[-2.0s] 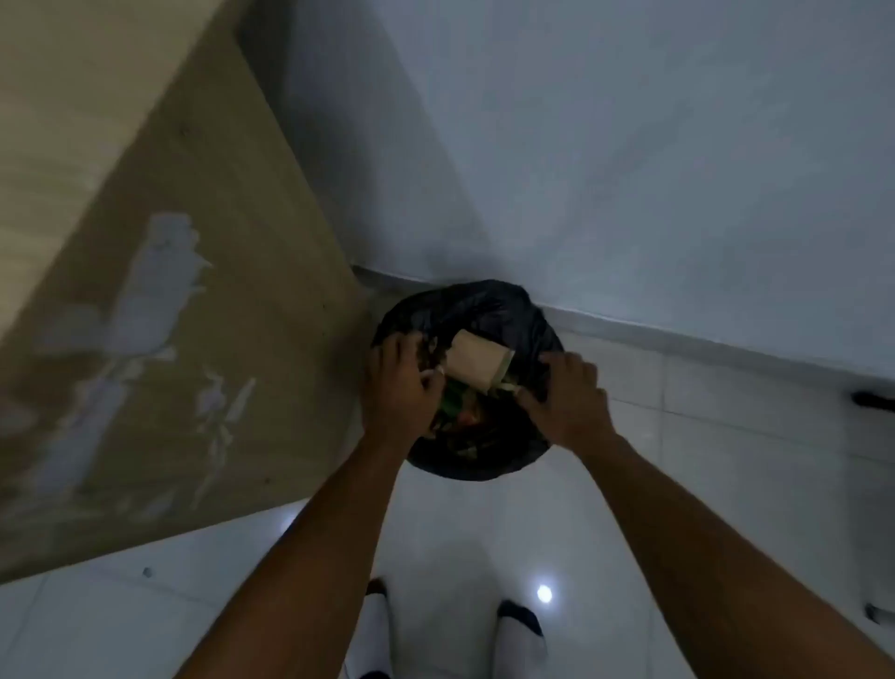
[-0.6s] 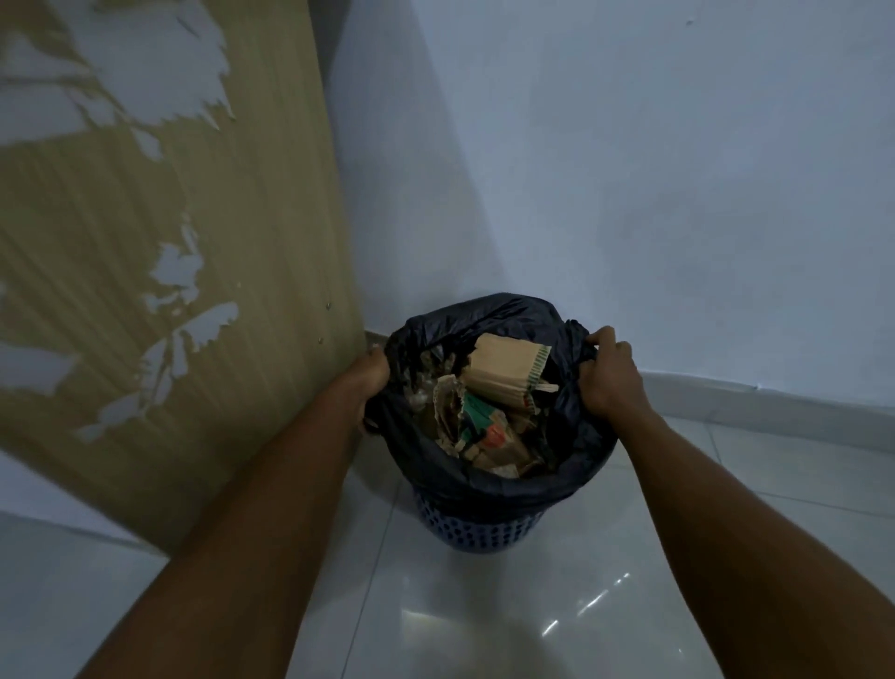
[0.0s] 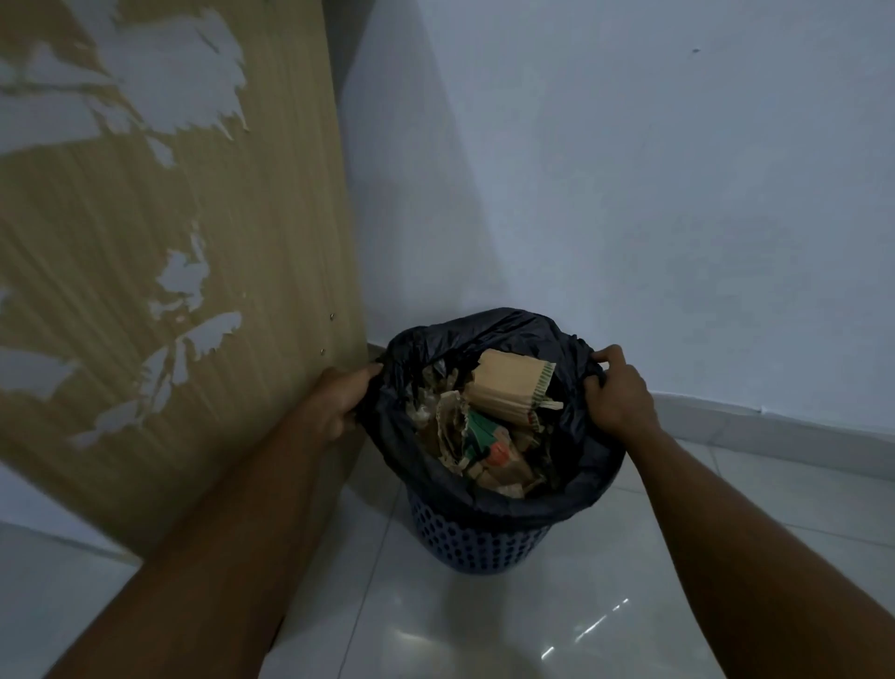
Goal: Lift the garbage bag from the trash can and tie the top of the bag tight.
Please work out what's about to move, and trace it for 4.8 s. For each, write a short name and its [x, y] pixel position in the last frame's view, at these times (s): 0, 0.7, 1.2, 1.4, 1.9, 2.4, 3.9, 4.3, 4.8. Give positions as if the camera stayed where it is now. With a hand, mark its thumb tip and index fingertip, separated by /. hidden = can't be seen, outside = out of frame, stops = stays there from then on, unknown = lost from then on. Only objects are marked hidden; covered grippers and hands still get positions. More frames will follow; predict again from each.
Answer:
black garbage bag with red drawstring: [491, 417] [507, 418] [511, 420] [520, 417] [533, 430] [515, 434] [535, 399] [535, 357] [530, 306]
left hand: [389, 363]/[388, 384] [423, 342]/[402, 336] [401, 356]/[407, 340] [407, 357]/[411, 340] [410, 359]/[410, 348] [402, 362]/[373, 379] [527, 193]/[534, 205] [550, 251]/[551, 199] [561, 90]/[546, 85]
right hand: [589, 374]/[593, 363] [602, 338]/[592, 365] [592, 327]/[587, 327] [622, 311]/[618, 315] [658, 376]/[630, 398] [636, 365]/[611, 396] [585, 283]/[567, 314] [641, 168]/[624, 169] [688, 82]/[676, 114]

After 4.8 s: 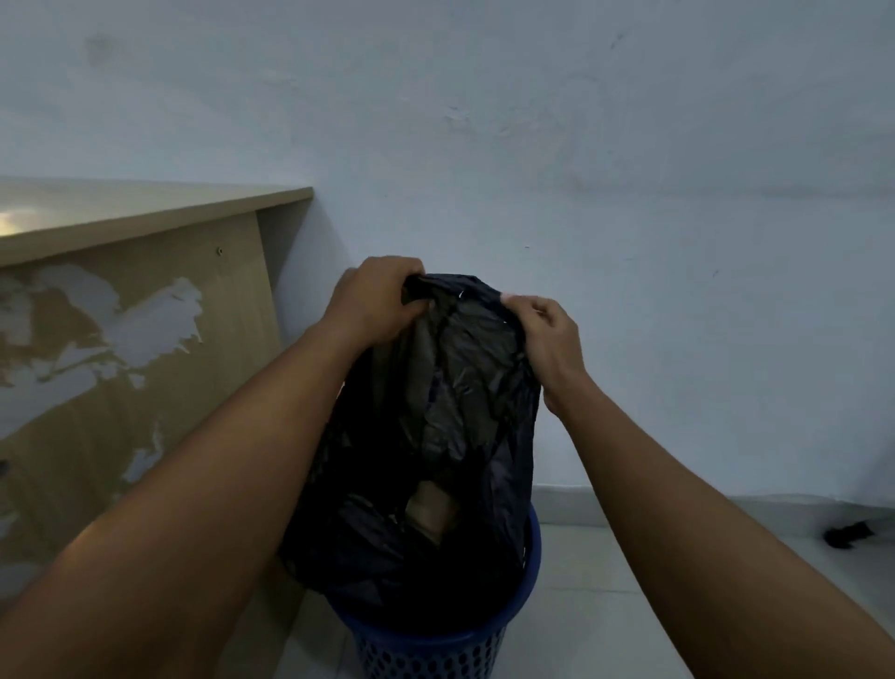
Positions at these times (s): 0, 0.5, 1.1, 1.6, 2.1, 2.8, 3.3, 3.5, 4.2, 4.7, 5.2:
black garbage bag with red drawstring: [427, 448] [415, 460] [424, 445] [431, 449] [431, 458] [432, 452] [430, 464] [427, 467] [436, 477] [432, 461] [436, 464]
left hand: [428, 300]/[419, 296] [405, 370]/[375, 370] [413, 284]/[400, 290] [381, 238]/[384, 262] [420, 320]/[417, 303] [491, 303]/[441, 284] [450, 334]/[442, 322] [439, 320]/[433, 306] [409, 404]/[423, 389] [414, 310]/[407, 276] [368, 357]/[365, 375]
right hand: [503, 295]/[508, 304] [544, 261]/[530, 262] [468, 301]/[516, 268] [484, 334]/[556, 301] [486, 308]/[497, 279] [499, 266]/[502, 241] [426, 399]/[477, 414] [428, 437]/[455, 459] [514, 299]/[527, 315] [421, 289]/[425, 284] [446, 288]/[455, 301]

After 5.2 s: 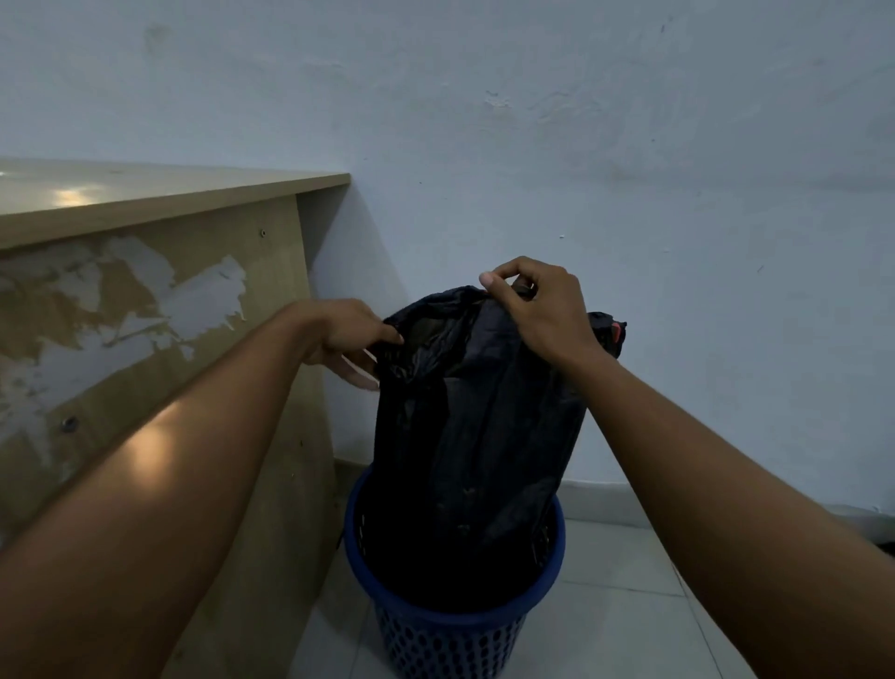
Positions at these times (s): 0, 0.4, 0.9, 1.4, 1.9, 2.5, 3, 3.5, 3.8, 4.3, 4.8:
black garbage bag with red drawstring: [466, 448] [459, 446] [465, 445] [465, 444] [466, 445] [459, 427] [465, 401] [470, 402] [468, 426] [432, 484] [445, 479]
left hand: [402, 340]/[397, 358] [373, 282]/[360, 270] [473, 304]/[471, 294] [481, 241]/[479, 266] [485, 238]/[484, 258] [446, 178]/[457, 189] [488, 39]/[475, 22] [525, 8]/[525, 16] [503, 26]/[517, 49] [482, 98]/[497, 98] [465, 57]/[474, 53]
right hand: [482, 274]/[489, 288] [455, 336]/[469, 307] [475, 312]/[486, 297] [465, 317]/[484, 281] [598, 344]/[593, 329] [556, 185]/[549, 188] outside outside [482, 158]/[499, 145] [424, 385]/[430, 369] [447, 303]/[451, 296]

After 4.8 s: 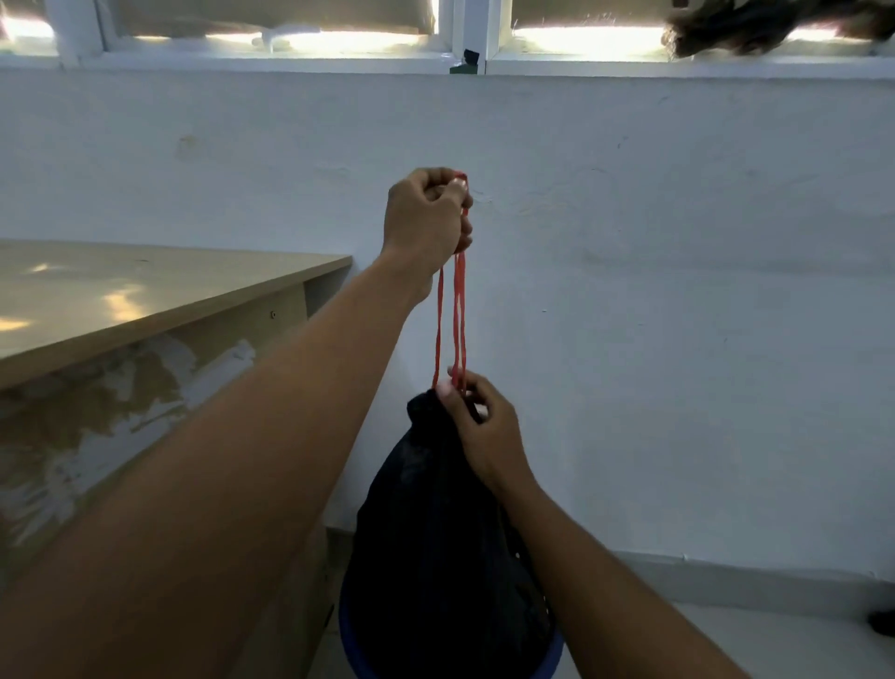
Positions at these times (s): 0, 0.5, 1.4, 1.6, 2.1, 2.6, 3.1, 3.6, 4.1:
black garbage bag with red drawstring: [438, 553] [452, 518] [454, 520] [458, 518] [456, 524] stops
left hand: [453, 185]/[461, 181] [466, 118]/[454, 80] [473, 324]/[475, 361] [440, 303]/[460, 329] [465, 291]/[465, 323] [496, 320]/[489, 350] [453, 305]/[456, 339] [478, 354]/[457, 362] [488, 331]/[467, 354]
right hand: [440, 383]/[443, 373] [467, 272]/[439, 285] [488, 268]/[461, 291] [492, 276]/[471, 310] [504, 349]/[481, 362] [475, 297]/[481, 350] [485, 289]/[468, 345] [499, 300]/[473, 304] [488, 320]/[473, 341]

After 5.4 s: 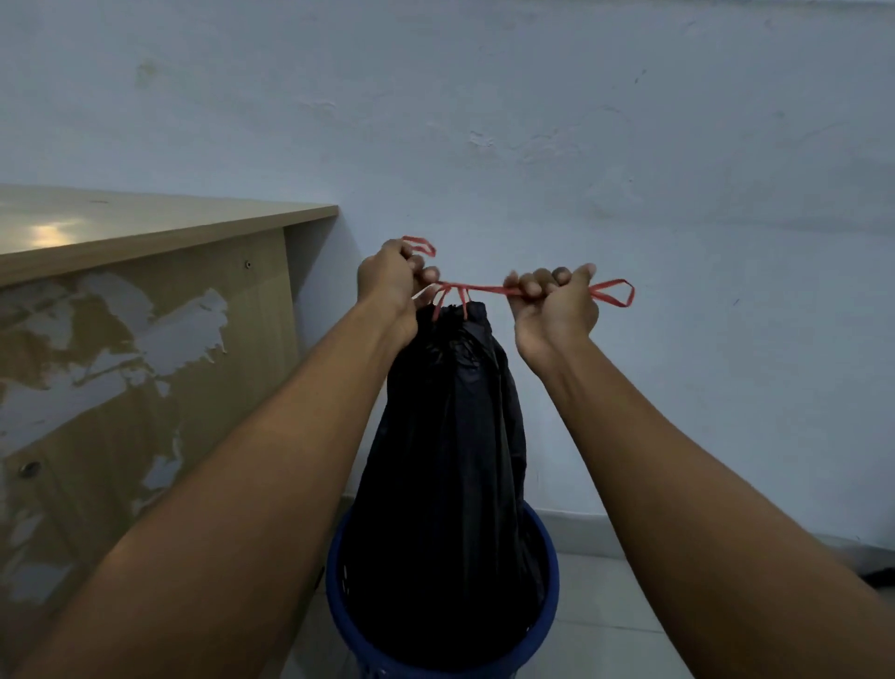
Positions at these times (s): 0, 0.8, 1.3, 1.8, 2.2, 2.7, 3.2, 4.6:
left hand: [406, 259]/[416, 253] [404, 212]/[420, 215] [372, 234]/[384, 272] [433, 291]/[423, 308] [427, 247]/[441, 278] [454, 251]/[438, 275] [491, 282]/[461, 320] [430, 274]/[424, 308]
right hand: [589, 267]/[558, 279] [438, 299]/[430, 302] [430, 277]/[420, 303] [452, 285]/[444, 303] [470, 262]/[448, 295] [585, 176]/[527, 204] [558, 122]/[507, 149] [424, 292]/[431, 294]

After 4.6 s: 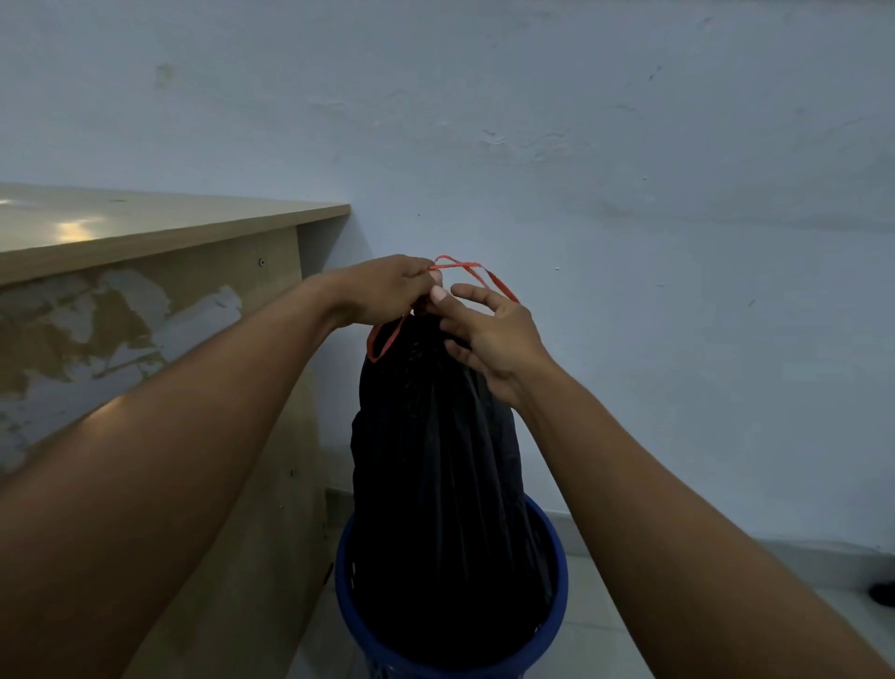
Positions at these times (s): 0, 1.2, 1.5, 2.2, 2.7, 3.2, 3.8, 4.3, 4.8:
black garbage bag with red drawstring: [442, 493] [445, 491] [447, 493] [443, 496] [450, 510] [457, 547] [447, 569] [444, 565] [439, 558]
left hand: [441, 272]/[435, 306] [446, 300]/[458, 294] [441, 333]/[440, 329] [444, 376]/[430, 344] [464, 380]/[438, 336] [482, 520]/[463, 400] [446, 489]/[444, 502] [447, 486]/[430, 497] [316, 431]/[333, 455]
right hand: [435, 289]/[442, 292] [464, 290]/[464, 277] [502, 294]/[509, 284] [491, 288]/[471, 269] [426, 421]/[453, 357] [463, 455]/[457, 459] [423, 550]/[435, 432] [424, 518]/[421, 470] [445, 507]/[443, 495]

